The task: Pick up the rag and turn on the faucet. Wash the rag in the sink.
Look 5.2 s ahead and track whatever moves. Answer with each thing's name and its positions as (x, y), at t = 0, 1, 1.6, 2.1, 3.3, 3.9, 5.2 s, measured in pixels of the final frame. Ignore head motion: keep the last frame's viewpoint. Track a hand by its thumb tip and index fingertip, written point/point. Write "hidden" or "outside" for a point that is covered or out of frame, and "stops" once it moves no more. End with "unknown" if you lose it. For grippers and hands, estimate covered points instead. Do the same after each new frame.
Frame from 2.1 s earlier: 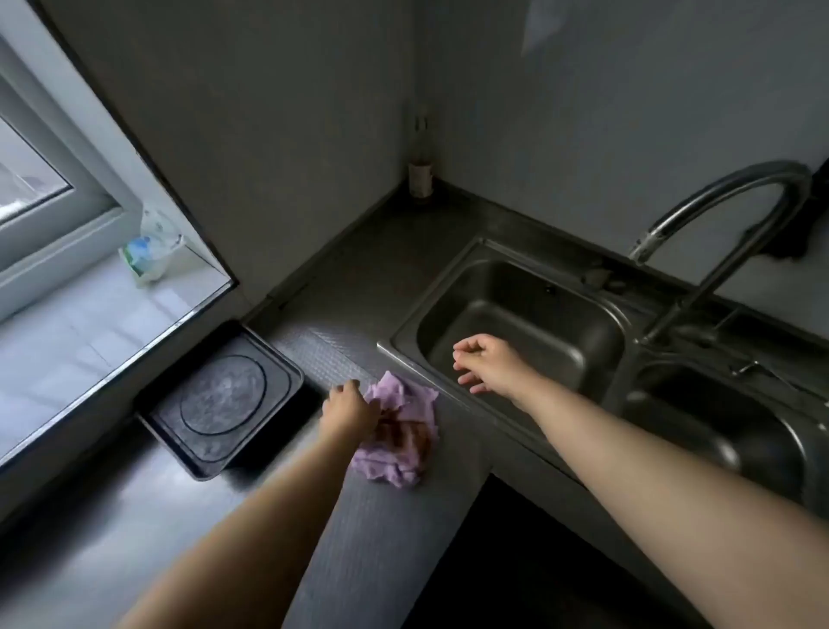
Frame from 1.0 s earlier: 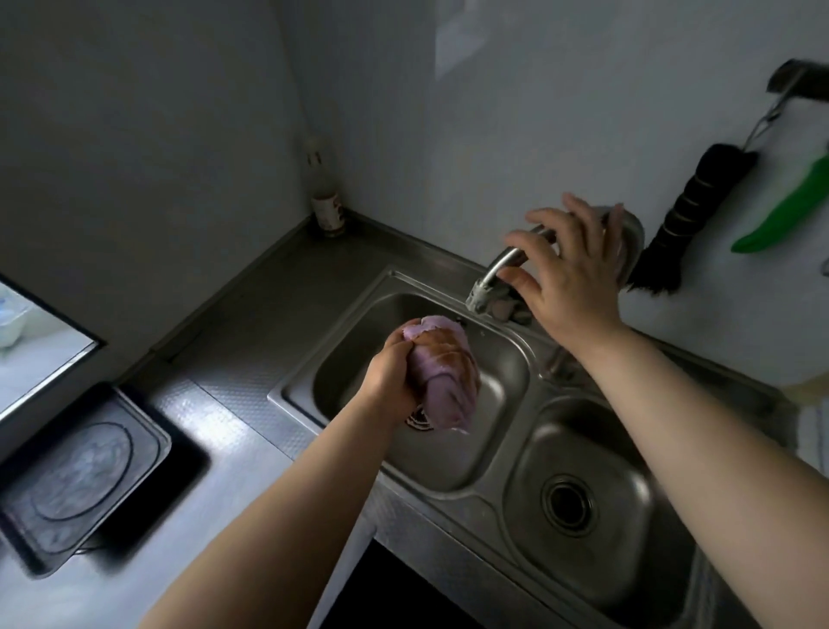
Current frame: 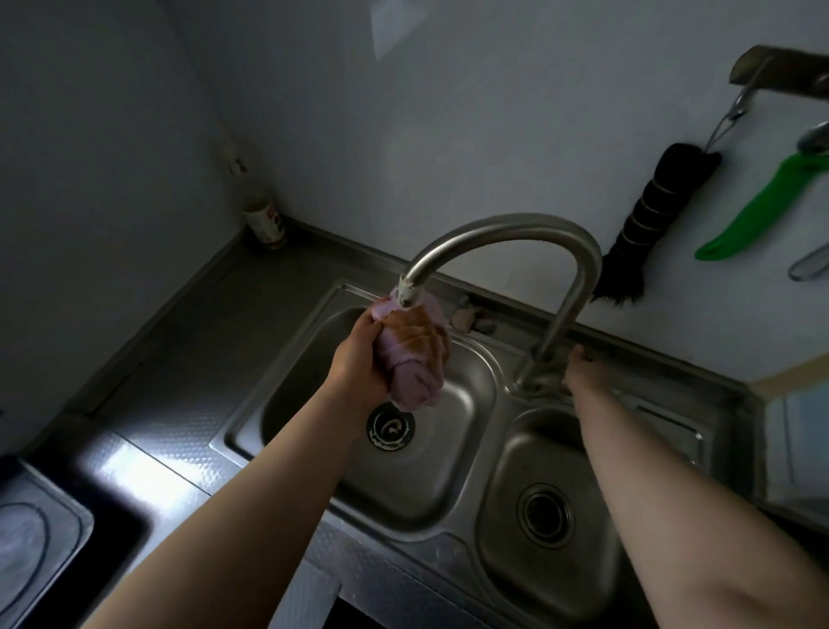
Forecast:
pink rag: (412, 348) (395, 360) (398, 359) (384, 380) (408, 415) (415, 412) (381, 375)
left hand: (384, 319)/(398, 305) (381, 313)/(390, 315) (356, 301)/(362, 315) (348, 293)/(359, 295) (388, 320)/(410, 333) (398, 324)/(418, 338) (315, 326)/(333, 338)
right hand: (579, 344)/(572, 368) (427, 332)/(434, 342) (435, 312)/(438, 314) (396, 385)/(400, 383) (386, 318)/(383, 340) (392, 314)/(393, 339) (394, 362)/(412, 378)

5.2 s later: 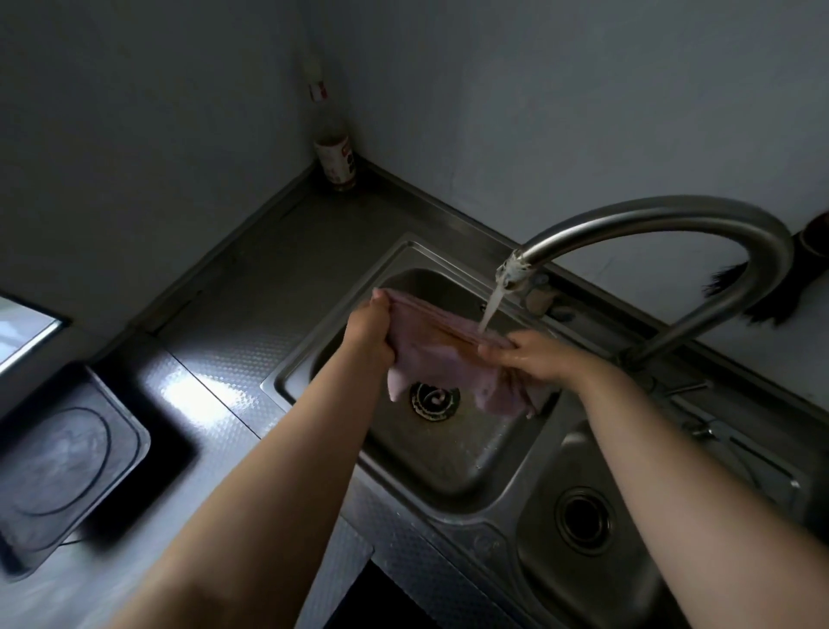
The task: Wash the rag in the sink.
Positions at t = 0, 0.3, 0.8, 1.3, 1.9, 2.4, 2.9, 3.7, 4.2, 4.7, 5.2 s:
pink rag: (451, 355) (457, 386) (467, 398) (475, 354) (477, 350) (478, 406) (483, 397) (485, 382) (459, 351) (480, 382) (461, 349)
left hand: (385, 289)/(401, 304) (442, 304)/(470, 320) (450, 291)/(473, 308) (462, 359)/(465, 362) (444, 326)/(434, 342) (455, 292)/(471, 315) (471, 299)/(488, 316) (477, 304)/(502, 330) (427, 302)/(445, 319) (484, 310)/(502, 337) (450, 312)/(460, 322)
right hand: (472, 346)/(484, 364) (439, 298)/(440, 325) (455, 287)/(452, 313) (499, 287)/(493, 304) (514, 305)/(504, 319) (459, 302)/(450, 332) (480, 297)/(470, 319) (489, 289)/(475, 310) (478, 315)/(476, 347) (477, 292)/(466, 320) (479, 358)/(485, 379)

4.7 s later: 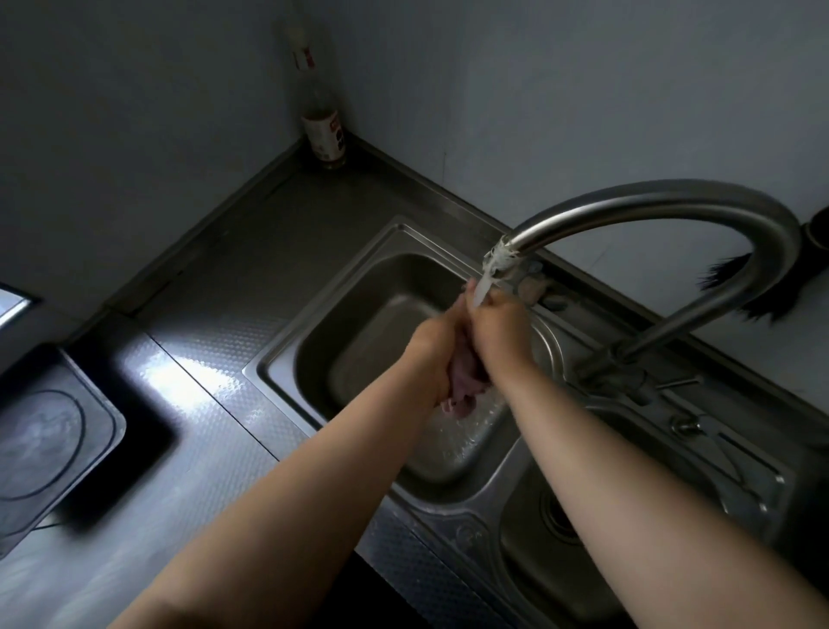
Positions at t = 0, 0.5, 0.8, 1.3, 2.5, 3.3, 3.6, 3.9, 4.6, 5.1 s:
pink rag: (465, 374) (447, 339) (446, 331) (452, 380) (456, 327) (450, 330) (470, 402) (460, 385) (438, 297) (478, 410)
left hand: (472, 299)/(490, 327) (435, 300)/(446, 310) (410, 297)/(412, 306) (447, 295)/(452, 301) (428, 346)/(437, 330) (428, 269)/(449, 288) (466, 286)/(482, 301) (473, 291)/(487, 320) (397, 256)/(411, 263) (463, 303)/(488, 320)
right hand: (465, 279)/(453, 309) (464, 348)/(470, 370) (494, 320)/(491, 333) (456, 309)/(447, 332) (496, 295)/(471, 297) (468, 283)/(462, 300) (464, 279)/(459, 308) (477, 278)/(461, 302) (496, 323)/(494, 339) (459, 293)/(442, 295)

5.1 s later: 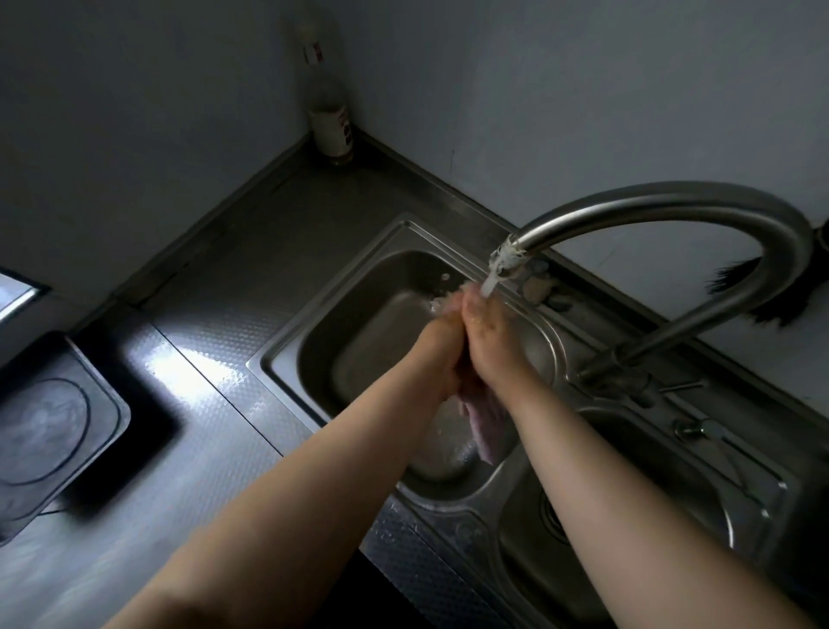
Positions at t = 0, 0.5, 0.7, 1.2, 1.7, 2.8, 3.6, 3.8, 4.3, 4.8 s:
pink rag: (481, 409) (461, 307) (452, 351) (453, 392) (459, 345) (475, 370) (474, 368) (474, 343) (471, 326) (459, 325)
left hand: (468, 302)/(493, 319) (431, 307)/(439, 304) (451, 287)/(472, 299) (491, 316)/(498, 339) (486, 279)/(467, 303) (488, 315)/(502, 345) (486, 307)/(502, 339) (467, 309)/(470, 338) (442, 317)/(454, 327) (435, 324)/(443, 329)
right hand: (464, 291)/(448, 293) (533, 268)/(511, 272) (453, 286)/(437, 289) (513, 273)/(496, 283) (464, 324)/(454, 303) (474, 280)/(462, 302) (477, 273)/(465, 302) (503, 268)/(491, 289) (486, 270)/(448, 282) (511, 268)/(493, 267)

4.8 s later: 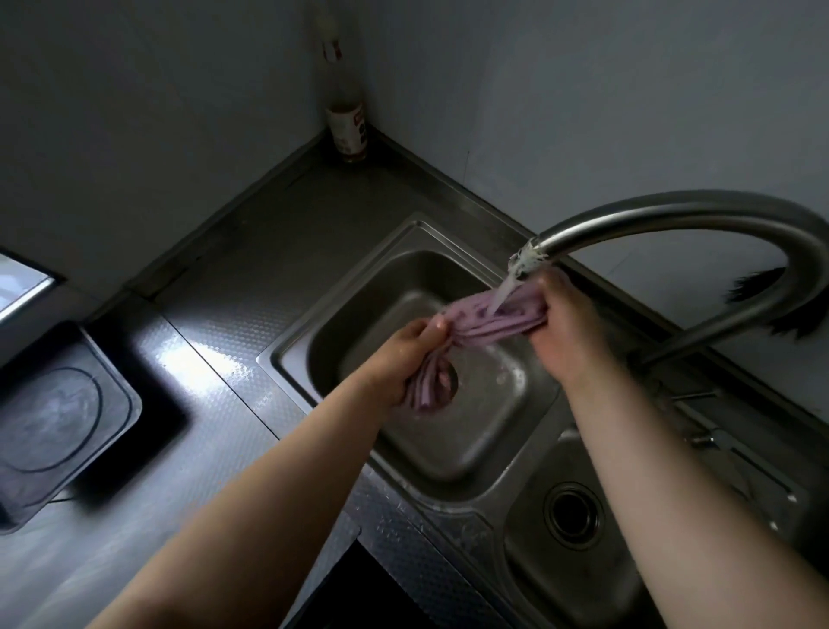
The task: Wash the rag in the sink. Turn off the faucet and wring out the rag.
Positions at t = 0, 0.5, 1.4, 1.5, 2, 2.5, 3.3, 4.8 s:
pink rag: (473, 327) (477, 382) (480, 373) (482, 376) (468, 369) (475, 371) (422, 405) (405, 440)
left hand: (448, 325)/(455, 330) (490, 322)/(502, 327) (494, 356)/(491, 368) (503, 359)/(498, 369) (474, 358)/(462, 388) (450, 371)/(444, 395) (442, 451)/(462, 402) (463, 465)/(455, 474)
right hand: (527, 271)/(509, 269) (473, 289)/(462, 316) (658, 399)/(713, 391) (658, 395)/(720, 387) (482, 388)/(493, 361) (485, 383)/(483, 388) (456, 400)/(450, 314) (453, 386)/(440, 372)

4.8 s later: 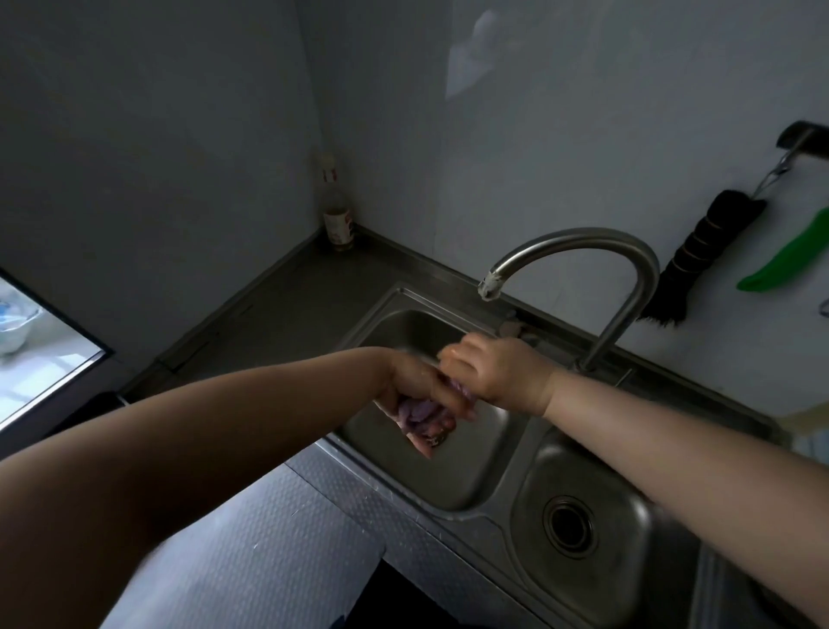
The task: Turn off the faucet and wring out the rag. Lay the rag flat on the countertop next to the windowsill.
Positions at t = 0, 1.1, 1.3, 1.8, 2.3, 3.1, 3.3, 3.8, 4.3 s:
pink rag: (427, 410) (477, 396) (476, 396) (468, 405) (445, 371) (437, 358) (434, 355) (431, 449) (414, 402)
left hand: (471, 417)/(467, 422) (490, 359)/(489, 340) (486, 356)/(486, 338) (468, 371)/(476, 352) (429, 397)/(433, 379) (381, 240)/(408, 264) (360, 214)/(406, 240) (421, 388)/(428, 378) (411, 403)/(408, 376)
right hand: (455, 369)/(445, 361) (448, 385)/(473, 388) (447, 385)/(471, 385) (438, 394)/(459, 395) (457, 371)/(459, 358) (475, 309)/(471, 329) (453, 309)/(441, 321) (447, 374)/(446, 369) (448, 350)/(441, 350)

